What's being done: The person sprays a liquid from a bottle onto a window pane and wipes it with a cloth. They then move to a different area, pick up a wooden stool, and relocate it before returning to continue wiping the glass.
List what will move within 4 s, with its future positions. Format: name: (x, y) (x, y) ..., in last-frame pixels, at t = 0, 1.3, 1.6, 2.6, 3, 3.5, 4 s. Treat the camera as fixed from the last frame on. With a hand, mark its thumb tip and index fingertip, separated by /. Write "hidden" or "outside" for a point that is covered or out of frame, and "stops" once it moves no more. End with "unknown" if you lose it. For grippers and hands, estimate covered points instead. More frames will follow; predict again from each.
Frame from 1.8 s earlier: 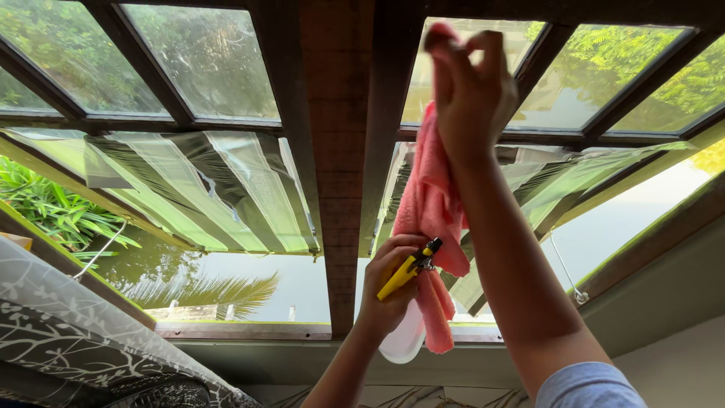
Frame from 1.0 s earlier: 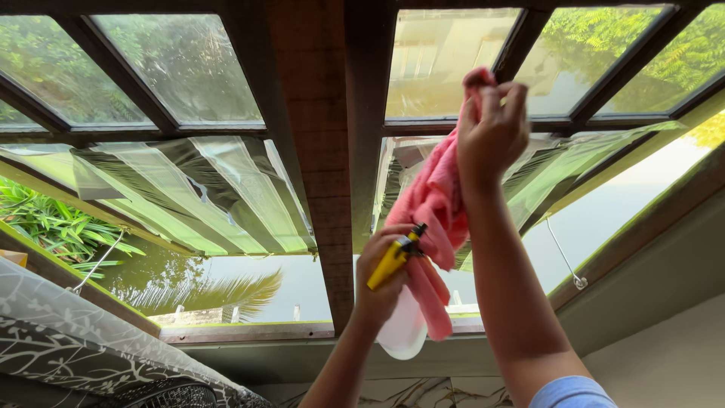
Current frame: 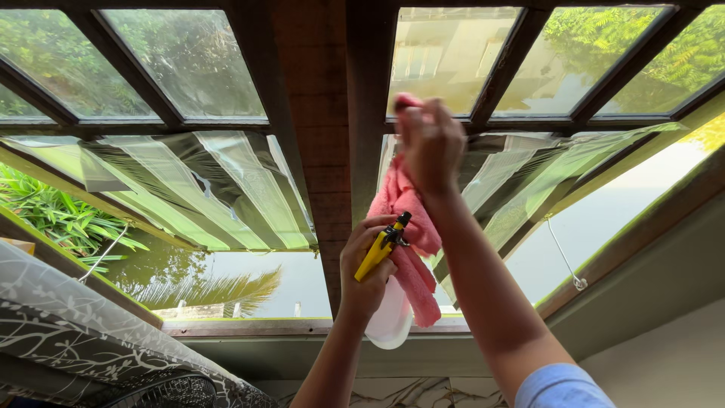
pink cloth: (408, 215) (408, 206) (404, 195) (409, 178) (412, 183) (428, 236) (423, 344)
spray bottle with yellow trigger: (386, 280) (390, 275) (386, 270) (393, 271) (393, 277) (397, 304) (410, 379)
left hand: (385, 269)/(396, 237) (388, 260)/(395, 226) (388, 256)/(394, 222) (394, 253)/(401, 219) (397, 260)/(404, 225) (399, 286)/(403, 253) (404, 366)/(413, 330)
right hand: (407, 112)/(414, 120) (397, 98)/(402, 100) (412, 85)/(417, 87) (416, 54)/(420, 58) (422, 41)/(424, 38) (470, 194)/(470, 197) (415, 340)/(400, 303)

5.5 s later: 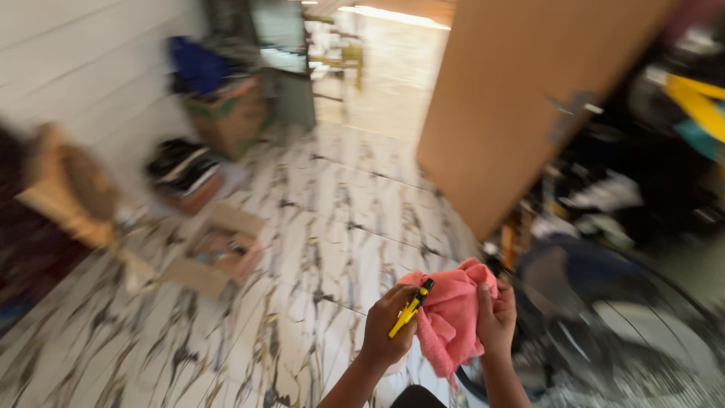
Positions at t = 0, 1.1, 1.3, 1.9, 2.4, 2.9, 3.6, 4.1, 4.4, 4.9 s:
pink cloth: (450, 312) (312, 168) (302, 149) (309, 100) (336, 70) (336, 55) (368, 41) (374, 19) stops
spray bottle with yellow trigger: (404, 323) (289, 191) (268, 174) (270, 114) (308, 70) (320, 43) (372, 37) (376, 23) stops
left hand: (411, 316)/(421, 295) (291, 183)/(283, 163) (269, 172)/(263, 153) (273, 112)/(275, 95) (310, 68)/(313, 56) (323, 44)/(325, 34) (373, 29)/(372, 20) (369, 21)/(367, 10) (356, 13)/(357, 13) (356, 13)/(352, 10)
right hand: (482, 287)/(484, 283) (315, 163)/(311, 146) (306, 144)/(303, 132) (313, 94)/(313, 95) (345, 59)/(345, 59) (335, 57)/(334, 48) (365, 46)/(371, 45) (371, 27)/(374, 16) stops

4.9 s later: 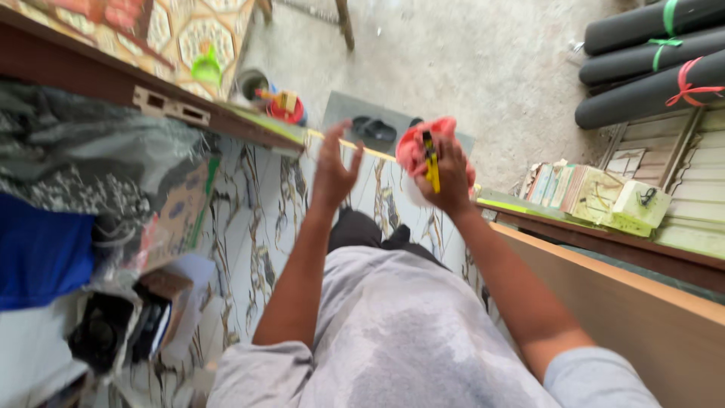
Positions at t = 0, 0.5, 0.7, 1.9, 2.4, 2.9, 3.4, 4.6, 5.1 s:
pink cloth: (424, 145) (373, 76) (336, 58) (308, 34) (310, 39) (320, 34) (311, 35) outside outside
spray bottle with yellow trigger: (426, 173) (381, 107) (349, 87) (326, 46) (331, 50) (338, 56) (331, 62) (280, 52) (274, 48)
left hand: (364, 148)/(351, 123) (290, 103)/(274, 81) (266, 101)/(247, 82) (217, 104)/(217, 101) (310, 72)/(293, 57) (353, 66)/(334, 61) (338, 66)/(317, 60) (271, 48)/(276, 48) (285, 20)/(263, 33)
right hand: (419, 174)/(419, 137) (376, 114)/(362, 79) (344, 96)/(333, 83) (326, 54)/(311, 51) (331, 54)/(314, 49) (341, 73)/(322, 64) (340, 68)/(320, 63) outside (271, 13)/(231, 8)

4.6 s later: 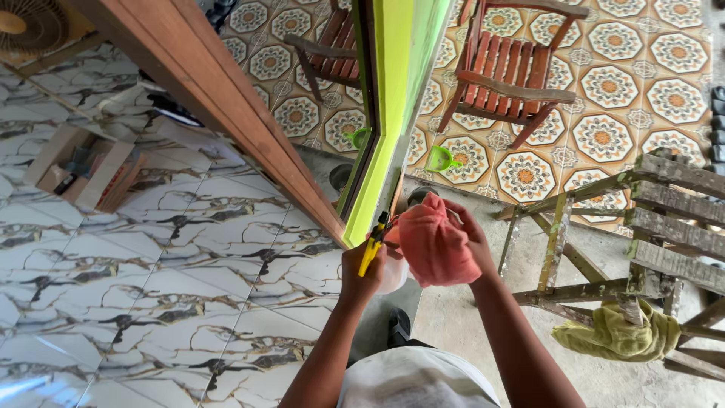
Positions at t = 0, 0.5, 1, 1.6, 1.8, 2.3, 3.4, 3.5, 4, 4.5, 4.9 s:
pink cloth: (435, 241) (429, 254) (426, 241) (459, 246) (466, 237) (464, 169) (465, 106) (464, 95) (445, 71) (415, 150) (395, 186)
spray bottle with yellow trigger: (379, 256) (376, 252) (388, 241) (415, 230) (425, 222) (419, 155) (428, 120) (428, 114) (427, 117) (384, 179) (375, 214)
left hand: (382, 247)/(385, 250) (409, 266)/(392, 239) (407, 240)/(402, 231) (442, 239)/(430, 232) (445, 225)/(434, 218) (433, 161)/(431, 148) (439, 122)/(434, 103) (442, 117)/(433, 97) (424, 88)/(420, 94) (391, 158)/(384, 141) (382, 216)/(378, 208)
right hand: (443, 229)/(442, 202) (403, 254)/(402, 210) (428, 264)/(435, 223) (460, 276)/(469, 247) (473, 261)/(472, 236) (482, 176)/(480, 166) (475, 90)/(465, 79) (475, 72)/(469, 61) (463, 47)/(446, 35) (417, 130)/(403, 121) (389, 174)/(377, 170)

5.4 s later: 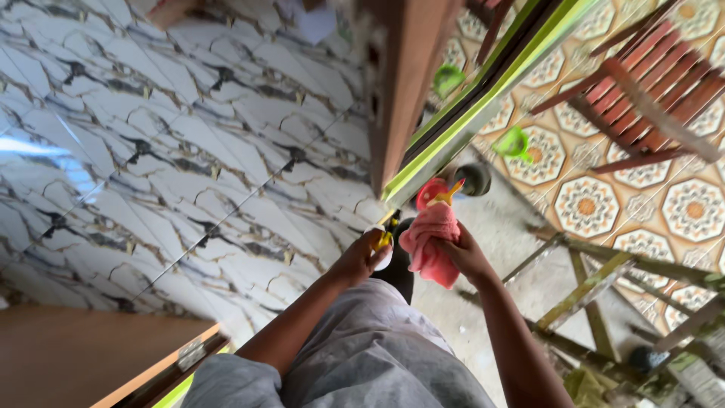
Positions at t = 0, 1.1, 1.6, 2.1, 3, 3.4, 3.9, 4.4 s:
pink cloth: (432, 243) (333, 239) (320, 227) (316, 222) (302, 199) (307, 197) (308, 203) (308, 203)
spray bottle with yellow trigger: (383, 244) (317, 212) (316, 207) (310, 202) hidden hidden hidden hidden
left hand: (389, 250)/(388, 242) (327, 216)/(324, 215) (324, 210)/(321, 211) (302, 210)/(305, 208) (279, 198)/(278, 193) (292, 212)/(283, 202) (340, 242)/(346, 236) (289, 358)/(297, 351)
right hand: (436, 239)/(434, 218) (358, 240)/(353, 232) (342, 229)/(334, 223) (339, 215)/(331, 215) (348, 200)/(346, 198) (337, 212)/(348, 202) (345, 260)/(342, 258) outside

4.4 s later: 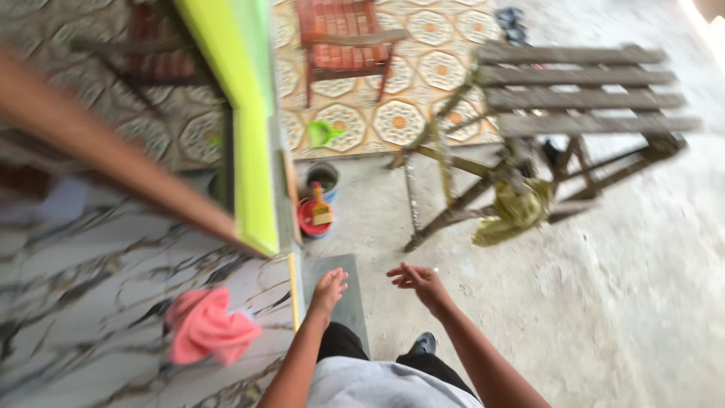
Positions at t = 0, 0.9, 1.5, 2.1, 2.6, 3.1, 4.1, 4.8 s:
slatted wooden stool: (555, 125) (555, 125) (555, 125) (554, 138) (552, 162) (547, 158) (543, 157) (546, 162)
left hand: (340, 274)/(343, 272) (459, 299)/(462, 294) unknown
right hand: (406, 263)/(392, 275) (578, 371)/(567, 361) (613, 266)/(595, 256) outside/(703, 189) outside/(673, 161) (715, 173)/(669, 164) (717, 177)/(682, 167) (710, 177)/(677, 170)

